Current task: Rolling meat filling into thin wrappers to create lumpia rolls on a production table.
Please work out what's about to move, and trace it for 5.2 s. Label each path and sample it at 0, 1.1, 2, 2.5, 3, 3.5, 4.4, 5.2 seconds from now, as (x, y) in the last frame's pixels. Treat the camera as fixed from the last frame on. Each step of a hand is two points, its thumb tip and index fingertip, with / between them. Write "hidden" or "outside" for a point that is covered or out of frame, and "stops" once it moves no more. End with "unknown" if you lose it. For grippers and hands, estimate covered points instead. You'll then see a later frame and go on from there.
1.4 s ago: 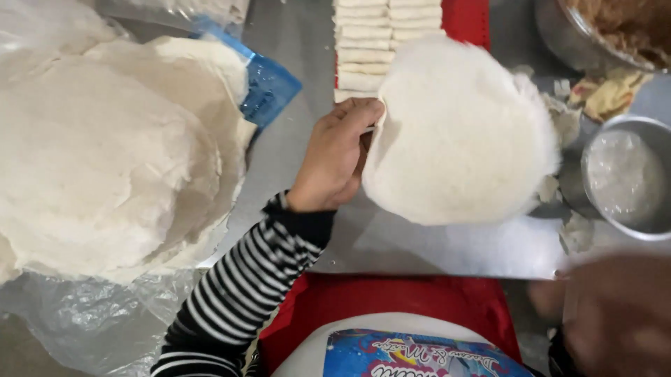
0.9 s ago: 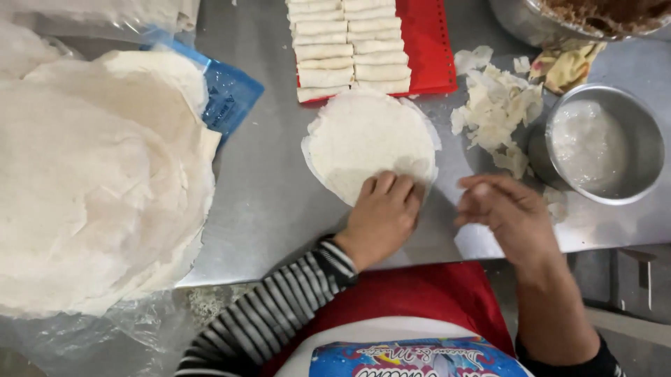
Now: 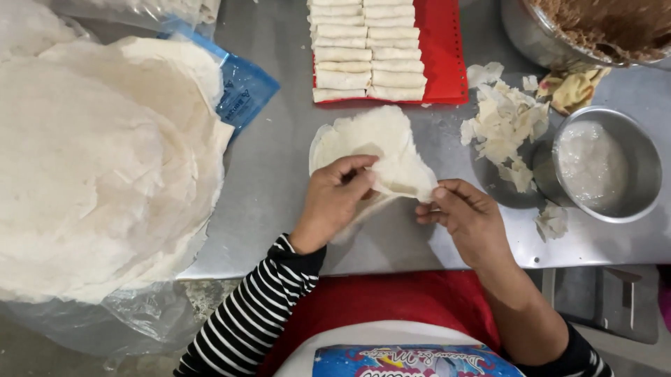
thin round lumpia wrapper: (377, 155) (404, 210) (404, 212) (405, 214) (405, 212) (415, 199) (463, 171) (407, 144)
thin round lumpia wrapper: hidden hidden hidden hidden hidden (381, 202) (310, 178) (226, 125)
left hand: (373, 175)/(375, 162) (391, 189)/(388, 156) (399, 176)/(395, 160) (386, 183)/(392, 163) (367, 169)/(375, 161) (389, 176)/(384, 174) (243, 164)/(249, 151) (350, 129)/(379, 110)
right hand: (438, 193)/(429, 189) (420, 181)/(418, 161) (429, 190)/(416, 173) (431, 190)/(425, 173) (439, 191)/(424, 179) (416, 183)/(415, 179) (501, 152)/(493, 140) (458, 124)/(463, 116)

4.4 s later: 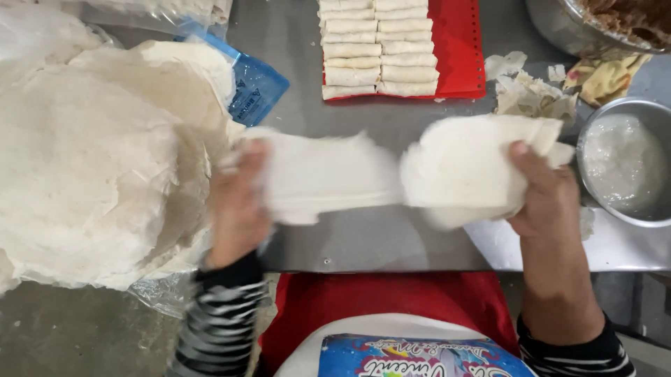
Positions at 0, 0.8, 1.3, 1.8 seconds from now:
thin round lumpia wrapper: (474, 168) (410, 142) (425, 234) (396, 157)
thin round lumpia wrapper: (315, 176) (230, 126) stops
left hand: (250, 163)/(256, 150) (350, 127)/(380, 108) (374, 180)/(371, 199) (395, 234)/(401, 209)
right hand: (514, 147)/(507, 135) (466, 120)/(470, 111) (470, 160)/(466, 162) (419, 210)/(422, 199)

